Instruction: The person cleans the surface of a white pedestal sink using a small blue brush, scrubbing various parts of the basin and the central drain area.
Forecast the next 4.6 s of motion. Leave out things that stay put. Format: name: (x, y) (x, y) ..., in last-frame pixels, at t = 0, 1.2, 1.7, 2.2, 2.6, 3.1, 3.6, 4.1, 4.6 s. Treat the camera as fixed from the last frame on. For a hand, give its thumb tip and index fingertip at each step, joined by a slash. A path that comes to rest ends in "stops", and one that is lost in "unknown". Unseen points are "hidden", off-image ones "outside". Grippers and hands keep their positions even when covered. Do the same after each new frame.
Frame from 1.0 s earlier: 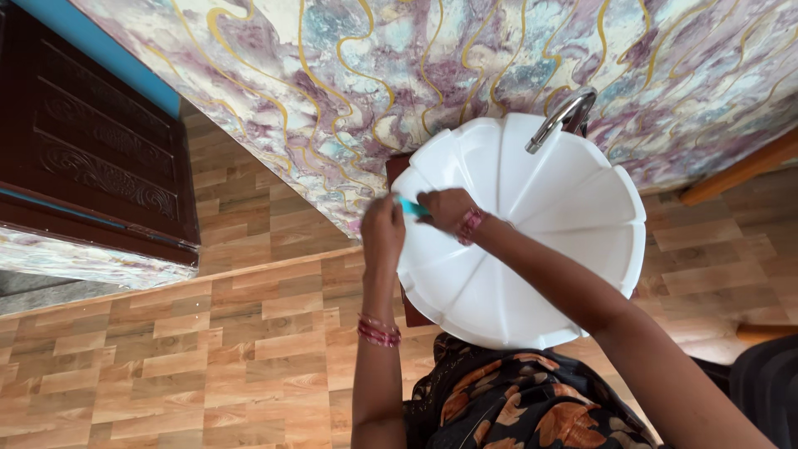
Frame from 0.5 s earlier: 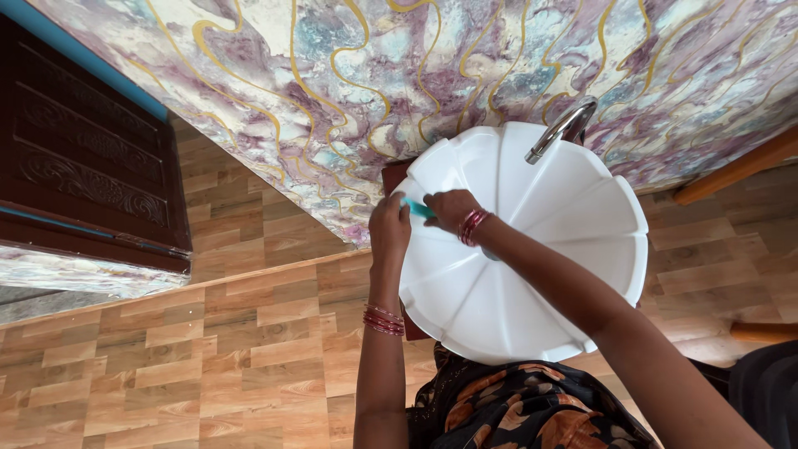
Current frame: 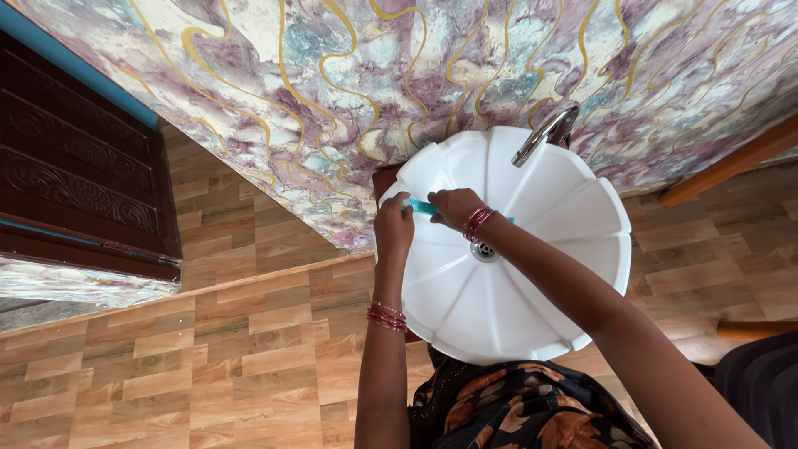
small blue scrub brush: (428, 208) (442, 259) (491, 263) (517, 266) (526, 254) (543, 272) (602, 273) (658, 245) (660, 209)
left hand: (407, 198)/(404, 183) (439, 264)/(429, 257) (495, 307)/(485, 306) (538, 313)/(519, 316) (565, 292)/(544, 294) (605, 305)/(579, 306) (657, 286)/(629, 287) (724, 258)/(694, 255) (721, 214)/(695, 210)
right hand: (429, 216)/(432, 198) (444, 267)/(437, 251) (480, 292)/(468, 276) (507, 300)/(495, 285) (521, 284)/(509, 271) (547, 292)/(533, 285) (602, 282)/(590, 270) (646, 259)/(637, 239) (652, 223)/(635, 208)

